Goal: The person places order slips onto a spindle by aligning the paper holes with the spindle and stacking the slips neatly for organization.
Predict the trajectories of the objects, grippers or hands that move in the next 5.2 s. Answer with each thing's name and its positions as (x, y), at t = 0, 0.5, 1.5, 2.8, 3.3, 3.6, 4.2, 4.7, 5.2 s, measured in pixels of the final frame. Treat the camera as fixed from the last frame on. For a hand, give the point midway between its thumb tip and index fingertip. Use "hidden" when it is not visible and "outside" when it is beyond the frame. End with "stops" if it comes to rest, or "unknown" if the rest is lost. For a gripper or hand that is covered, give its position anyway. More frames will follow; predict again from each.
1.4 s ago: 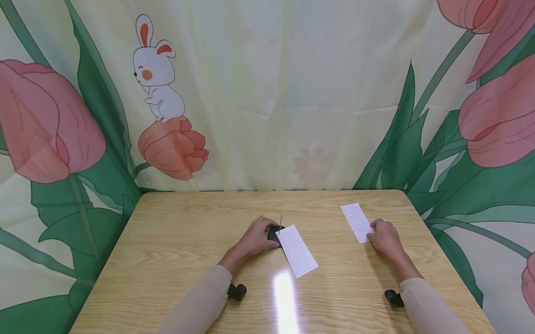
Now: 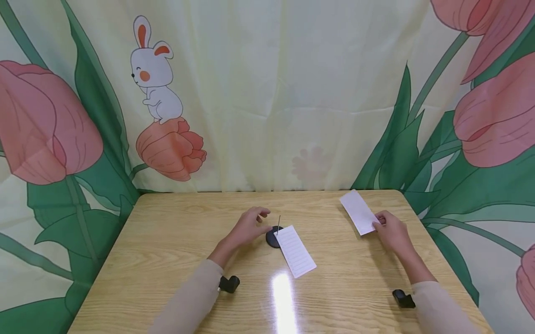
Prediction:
white printed order slip: (359, 212) (354, 203) (322, 202) (304, 220) (305, 223) (304, 224) (304, 227) (302, 232) (298, 240)
left hand: (274, 220) (275, 201) (294, 188) (286, 207) (286, 211) (285, 212) (285, 213) (286, 216) (283, 222)
right hand: (379, 222) (375, 212) (346, 207) (324, 227) (324, 231) (324, 231) (323, 233) (318, 242) (313, 250)

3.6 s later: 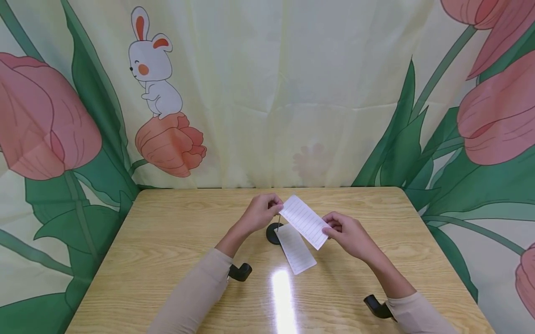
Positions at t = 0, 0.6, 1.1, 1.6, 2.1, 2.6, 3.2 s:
white printed order slip: (305, 222) (305, 224) (302, 230) (298, 238) (296, 242) (294, 247) (294, 247)
left hand: (286, 209) (286, 210) (286, 214) (284, 219) (282, 224) stops
right hand: (325, 228) (324, 230) (319, 239) (313, 248) (309, 251) stops

